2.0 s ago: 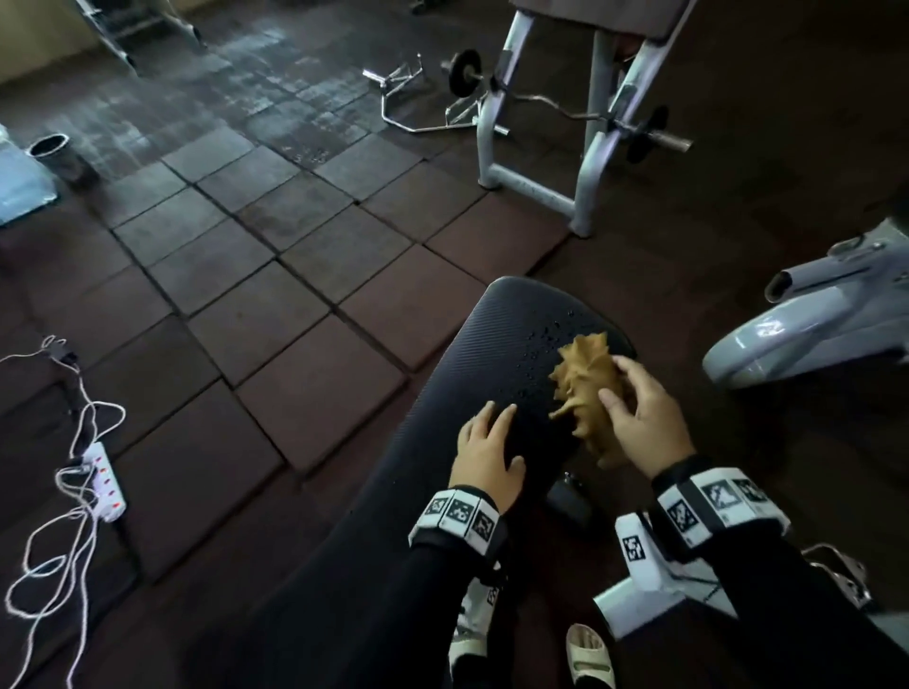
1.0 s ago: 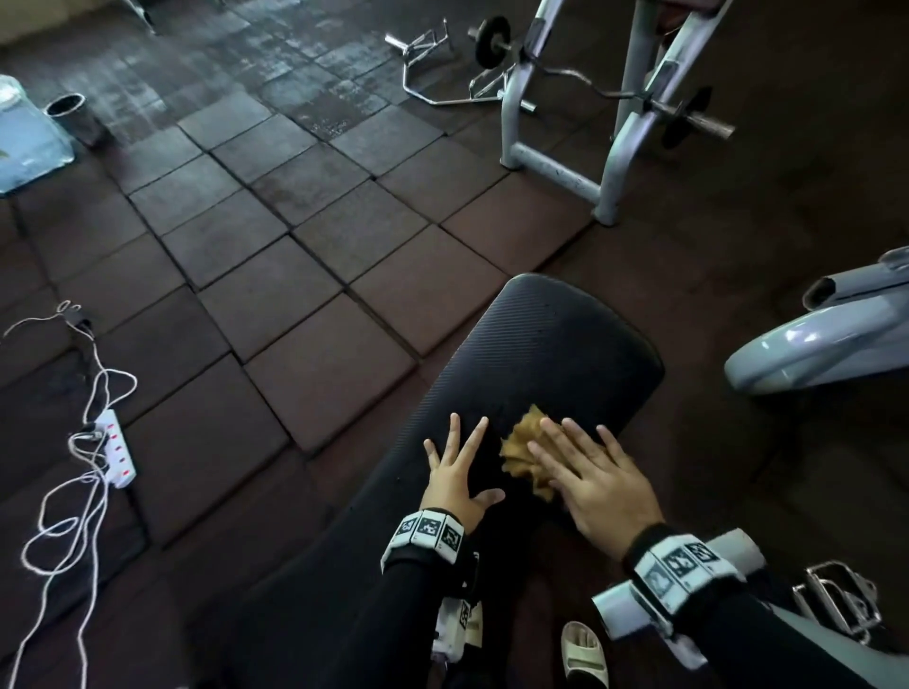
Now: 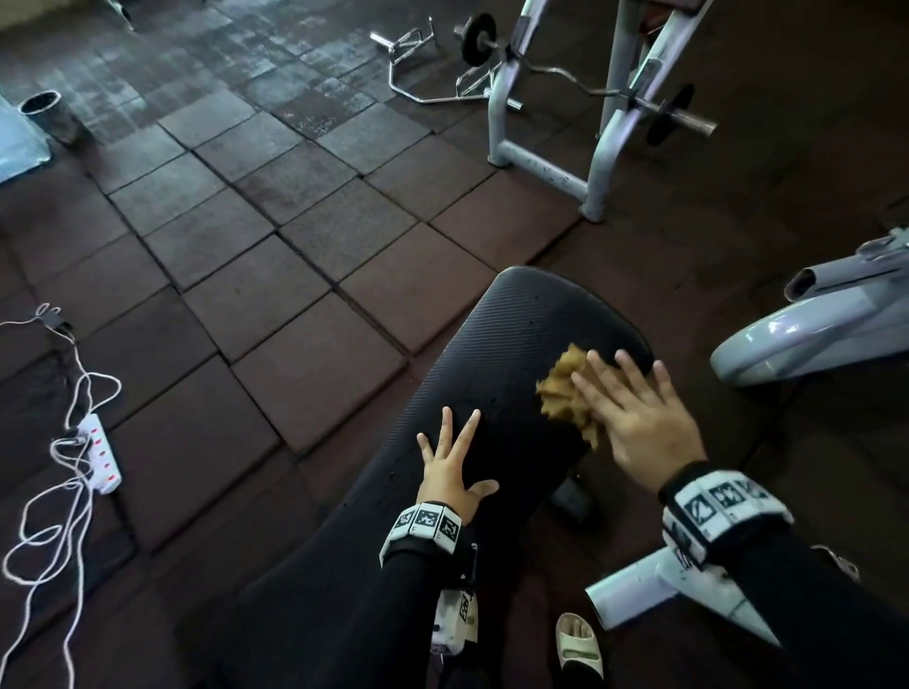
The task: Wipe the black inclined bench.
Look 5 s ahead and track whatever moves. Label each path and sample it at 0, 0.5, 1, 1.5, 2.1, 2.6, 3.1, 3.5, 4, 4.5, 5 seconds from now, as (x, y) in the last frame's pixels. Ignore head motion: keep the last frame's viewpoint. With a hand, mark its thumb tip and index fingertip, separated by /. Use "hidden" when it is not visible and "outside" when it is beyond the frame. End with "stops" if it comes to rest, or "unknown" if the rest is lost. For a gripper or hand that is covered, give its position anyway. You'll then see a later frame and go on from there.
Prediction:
mustard-brown cleaning cloth: (574, 391) (559, 410) (569, 449) (628, 374) (626, 326) (529, 273) (544, 284) (475, 415) (506, 292) (526, 347) (469, 355)
left hand: (490, 485)/(475, 409) (490, 487)/(476, 410) (489, 489)/(476, 412) (491, 488)/(476, 412) (453, 468)/(412, 398) (452, 467)/(412, 397) (450, 466)/(410, 397) (449, 468)/(408, 399) (447, 467)/(410, 398) (446, 468)/(409, 397) (444, 457)/(416, 397)
right hand: (613, 416)/(580, 373) (572, 445)/(559, 395) (551, 476)/(590, 436) (614, 386)/(664, 358) (632, 340)/(653, 313) (537, 281)/(541, 255) (539, 304)/(545, 261) (483, 454)/(447, 410) (497, 319)/(485, 279) (544, 382)/(515, 333) (457, 392)/(466, 338)

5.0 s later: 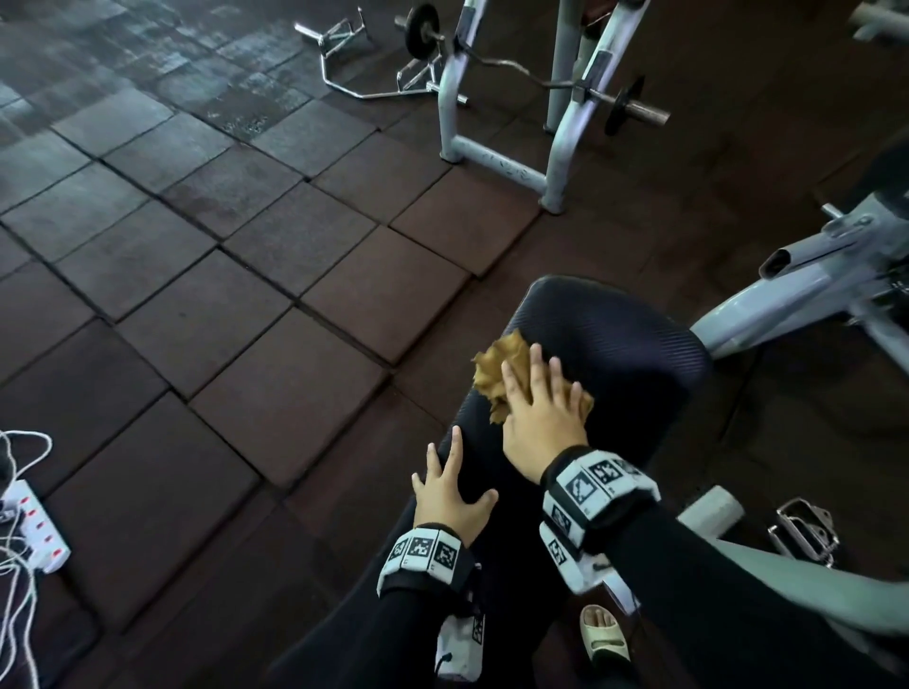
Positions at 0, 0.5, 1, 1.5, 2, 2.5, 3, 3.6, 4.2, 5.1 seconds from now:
mustard-brown cleaning cloth: (514, 375) (522, 389) (527, 324) (473, 397) (488, 383) (436, 475) (490, 467) (484, 428) (461, 569) (501, 588)
left hand: (497, 488)/(454, 425) (558, 377)/(493, 360) (529, 297)/(532, 276) (487, 374)/(484, 357) (491, 363)/(491, 341) (434, 457)/(440, 438) (520, 496)/(517, 451) (514, 437)/(504, 398) (481, 572)/(463, 532) (522, 592)/(509, 554)
right hand: (507, 417)/(508, 358) (611, 400)/(662, 337) (615, 387)/(658, 334) (610, 394)/(656, 336) (606, 395)/(665, 332) (606, 397)/(666, 331) (606, 396)/(664, 332) (609, 395)/(664, 333) (612, 397)/(659, 333) (614, 402)/(658, 334)

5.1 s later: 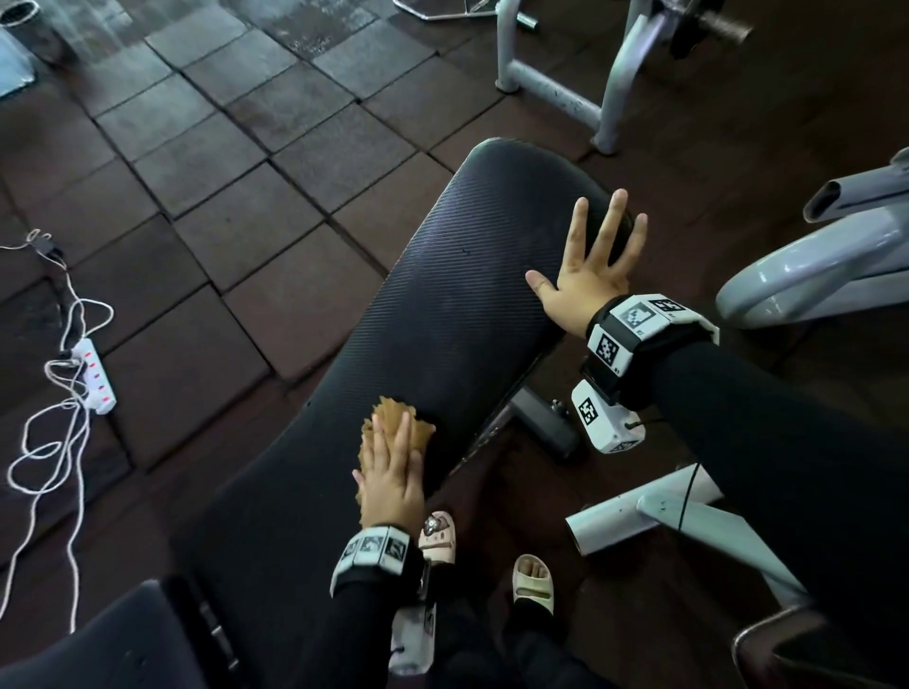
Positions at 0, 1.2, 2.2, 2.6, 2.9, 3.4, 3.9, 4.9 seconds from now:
mustard-brown cleaning cloth: (393, 440) (434, 414) (449, 428) (481, 423) (427, 496) (447, 480) (365, 580) (315, 612)
left hand: (415, 450)/(407, 412) (467, 429)/(457, 386) (356, 509)/(342, 463) (356, 513)/(339, 463) (354, 523)/(335, 465) (353, 521)/(336, 467) (325, 582)/(310, 535) (287, 631)/(257, 579)
right hand: (525, 271)/(584, 201) (524, 272)/(584, 203) (438, 438)/(488, 399) (465, 415)/(521, 398) (413, 493)/(446, 467) (430, 474)/(476, 448) (351, 580)/(390, 547) (325, 628)/(301, 591)

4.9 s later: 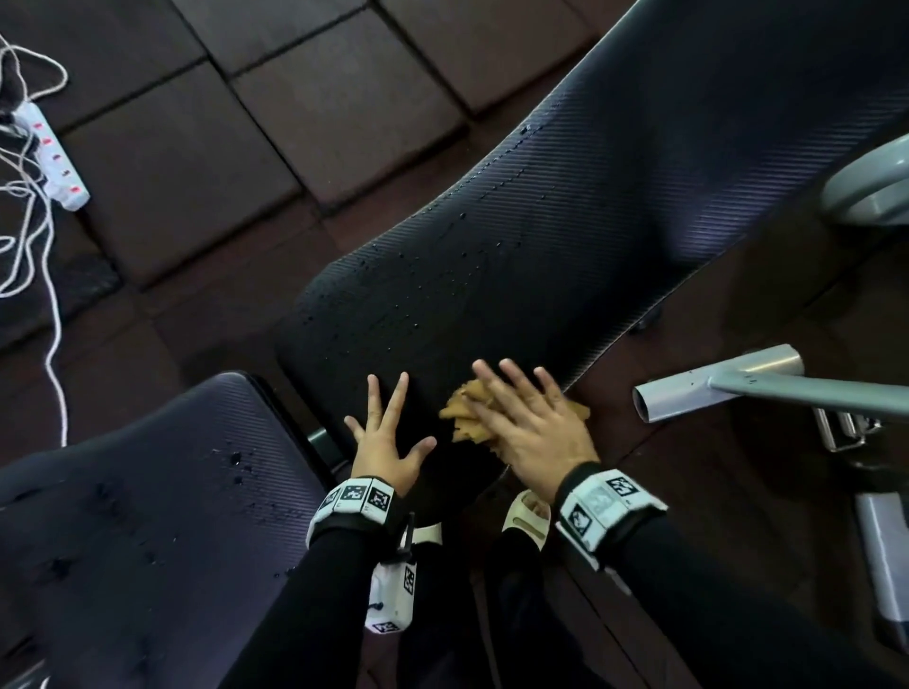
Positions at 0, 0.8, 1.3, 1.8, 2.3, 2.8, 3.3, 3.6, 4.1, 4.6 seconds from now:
mustard-brown cleaning cloth: (490, 412) (493, 398) (543, 235) (494, 164) (480, 322) (408, 262) (462, 328) (445, 399) (437, 392) (437, 469)
left hand: (433, 437)/(401, 374) (432, 439)/(404, 375) (433, 441)/(401, 375) (433, 441)/(391, 374) (432, 441)/(389, 375) (431, 440)/(388, 374) (430, 444)/(389, 377) (433, 437)/(383, 394) (469, 386)/(405, 387) (472, 452)/(412, 474)
right hand: (500, 432)/(473, 388) (518, 421)/(493, 370) (516, 285)/(530, 215) (471, 219)/(465, 163) (506, 380)/(466, 326) (422, 321)/(381, 270) (485, 380)/(448, 338) (479, 434)/(450, 393) (489, 333)/(476, 296) (486, 332)/(474, 294)

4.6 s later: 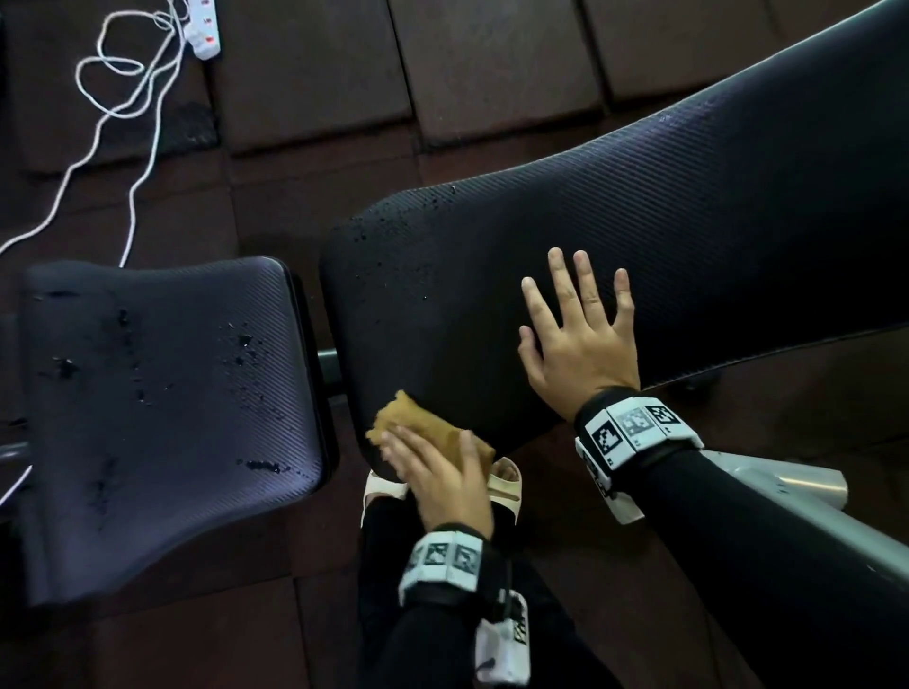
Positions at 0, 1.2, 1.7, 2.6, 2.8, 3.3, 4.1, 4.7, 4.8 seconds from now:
mustard-brown cleaning cloth: (423, 432) (363, 244) (387, 310) (623, 135) (676, 116) (619, 142) (466, 189) (429, 193) (407, 198)
left hand: (463, 431)/(397, 426) (381, 242)/(341, 230) (404, 329)/(378, 287) (607, 144)/(626, 98) (658, 130)/(689, 80) (602, 154)/(625, 108) (471, 175)/(477, 159) (425, 174)/(435, 179) (402, 178)/(411, 183)
right hand: (529, 320)/(533, 276) (528, 321)/(532, 276) (529, 324)/(531, 275) (527, 324)/(534, 274) (528, 321)/(535, 275) (548, 304)/(574, 252) (626, 262)/(686, 206) stops

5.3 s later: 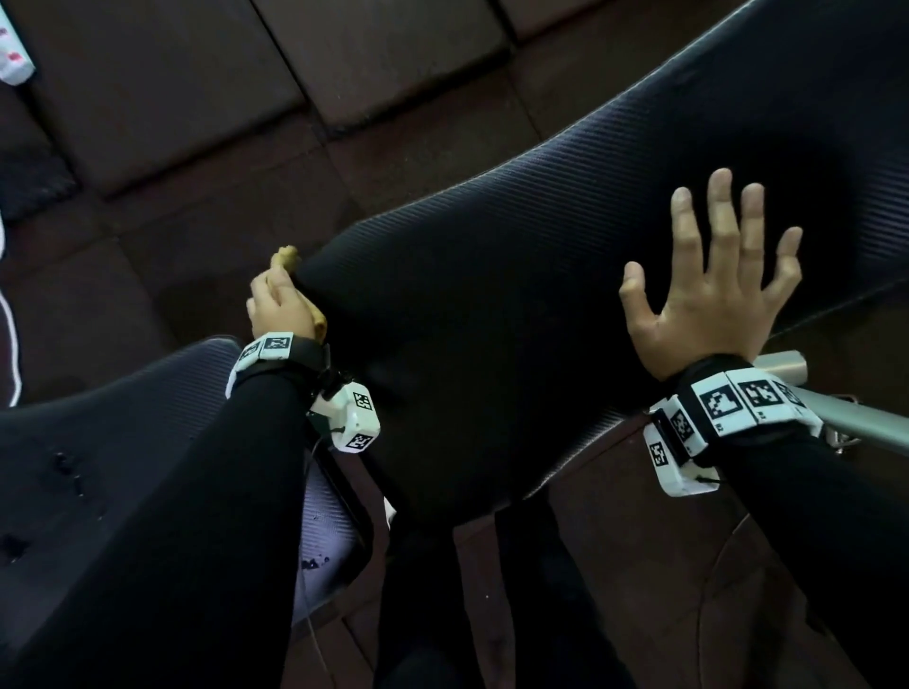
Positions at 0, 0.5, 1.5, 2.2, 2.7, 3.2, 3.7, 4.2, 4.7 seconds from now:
mustard-brown cleaning cloth: (298, 287) (316, 369) (476, 490) (313, 542) (275, 560) (238, 526) (288, 571) (214, 618) (185, 539)
left hand: (273, 271)/(274, 271) (304, 363)/(280, 365) (497, 461)/(449, 494) (355, 532)/(303, 509) (207, 630)/(161, 604) (157, 650)/(90, 647) stops
right hand: (639, 260)/(694, 190) (641, 262)/(693, 192) (646, 268)/(694, 194) (591, 346)/(612, 281) (299, 605)/(282, 533) (255, 562)/(216, 515) (347, 579)/(271, 585) (270, 624)/(199, 632) (223, 557)/(166, 546)

